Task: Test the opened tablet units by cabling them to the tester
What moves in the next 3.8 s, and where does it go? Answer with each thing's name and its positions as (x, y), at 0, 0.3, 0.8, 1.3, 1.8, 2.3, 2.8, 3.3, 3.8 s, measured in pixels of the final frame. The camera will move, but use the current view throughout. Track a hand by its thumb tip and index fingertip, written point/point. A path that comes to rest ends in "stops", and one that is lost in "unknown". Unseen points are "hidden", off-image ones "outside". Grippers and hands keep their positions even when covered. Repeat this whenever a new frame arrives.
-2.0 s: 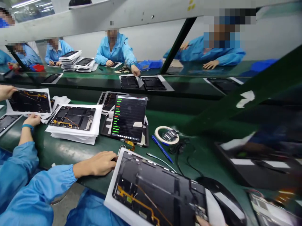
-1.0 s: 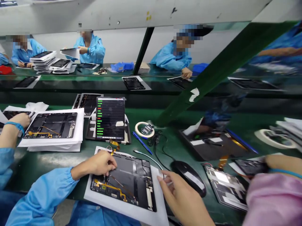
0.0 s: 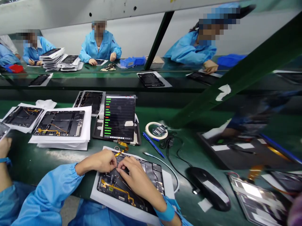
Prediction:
white USB cable: (170, 168) (170, 168) (170, 168) (170, 168) (167, 164) (165, 160) (163, 158) (209, 185) (222, 224)
left hand: (111, 167)/(113, 173) (111, 168)/(113, 173) (114, 168)/(114, 173) (110, 170)/(114, 173) (109, 170)/(115, 173) (110, 169)/(114, 173) (120, 161)/(119, 163) (148, 155)/(148, 157) (151, 153)/(150, 156)
right hand: (119, 169)/(119, 171) (119, 169)/(119, 171) (119, 169)/(119, 171) (123, 172)/(120, 172) (117, 137)/(115, 130) (125, 134)/(124, 129) (158, 152)/(155, 154) (171, 159)/(165, 159) (181, 184)/(171, 183)

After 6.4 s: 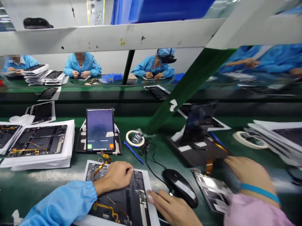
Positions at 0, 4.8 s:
white USB cable: (163, 220) (146, 169)
left hand: (131, 170)/(134, 173) (113, 146)/(109, 133)

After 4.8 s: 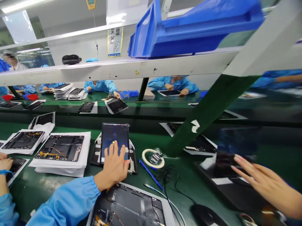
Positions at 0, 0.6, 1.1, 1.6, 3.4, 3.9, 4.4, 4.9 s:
black mouse cable with USB plug: (174, 210) (177, 209) (175, 207) (174, 207) (164, 203) (165, 205) (166, 207) (181, 210)
left hand: (128, 161)/(125, 147) (149, 187)/(147, 191) (149, 186)/(149, 190) (149, 187)/(152, 191) (151, 200)/(150, 201) (151, 204)/(153, 203) (149, 194)/(153, 198) (149, 192)/(152, 197)

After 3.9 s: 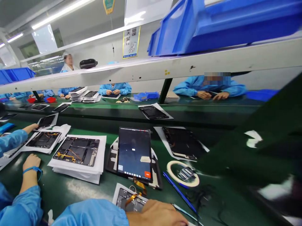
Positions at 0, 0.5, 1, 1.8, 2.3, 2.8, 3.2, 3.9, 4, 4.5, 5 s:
orange flex cable: (132, 198) (132, 198) (132, 198) (134, 196) (136, 195) (134, 198) (136, 194) (130, 190) stops
blue pen: (179, 192) (179, 192) (179, 192) (179, 192) (179, 192) (179, 192) (179, 192) outside outside outside (187, 189)
left hand: outside (180, 216)/(186, 222) (181, 214)/(184, 221) (132, 190)/(131, 171) (128, 217)/(132, 208) (128, 212)/(130, 217) (134, 211)/(133, 210) outside outside outside outside

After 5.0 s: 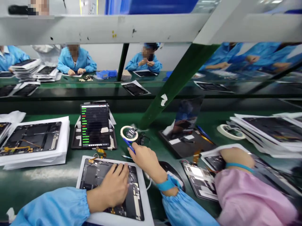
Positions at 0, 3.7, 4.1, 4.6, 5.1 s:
opened black tablet on white sheet: (32, 138) (43, 134) (87, 154) (104, 181) (117, 202)
left hand: (130, 185)/(129, 171) (11, 121)/(17, 125) (46, 131)/(46, 131) (81, 185)/(88, 187) (91, 169)/(93, 171)
right hand: (131, 148)/(133, 150) (66, 127)/(72, 125) (122, 148)/(119, 143) unknown

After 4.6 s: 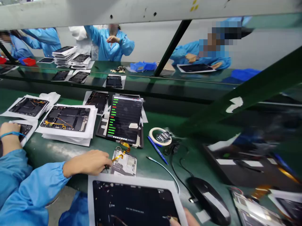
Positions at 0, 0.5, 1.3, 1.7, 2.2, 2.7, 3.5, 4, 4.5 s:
opened black tablet on white sheet: (127, 170) (133, 193) (130, 184) stops
orange flex cable: (118, 157) (122, 151) (118, 154) stops
left hand: (102, 166)/(108, 170) (114, 155)/(116, 157) (108, 166)/(112, 173) (110, 170)/(113, 174) (110, 171)/(113, 174) (111, 172)/(112, 174) (112, 170)/(116, 173) (112, 169)/(115, 175) (110, 169)/(115, 176)

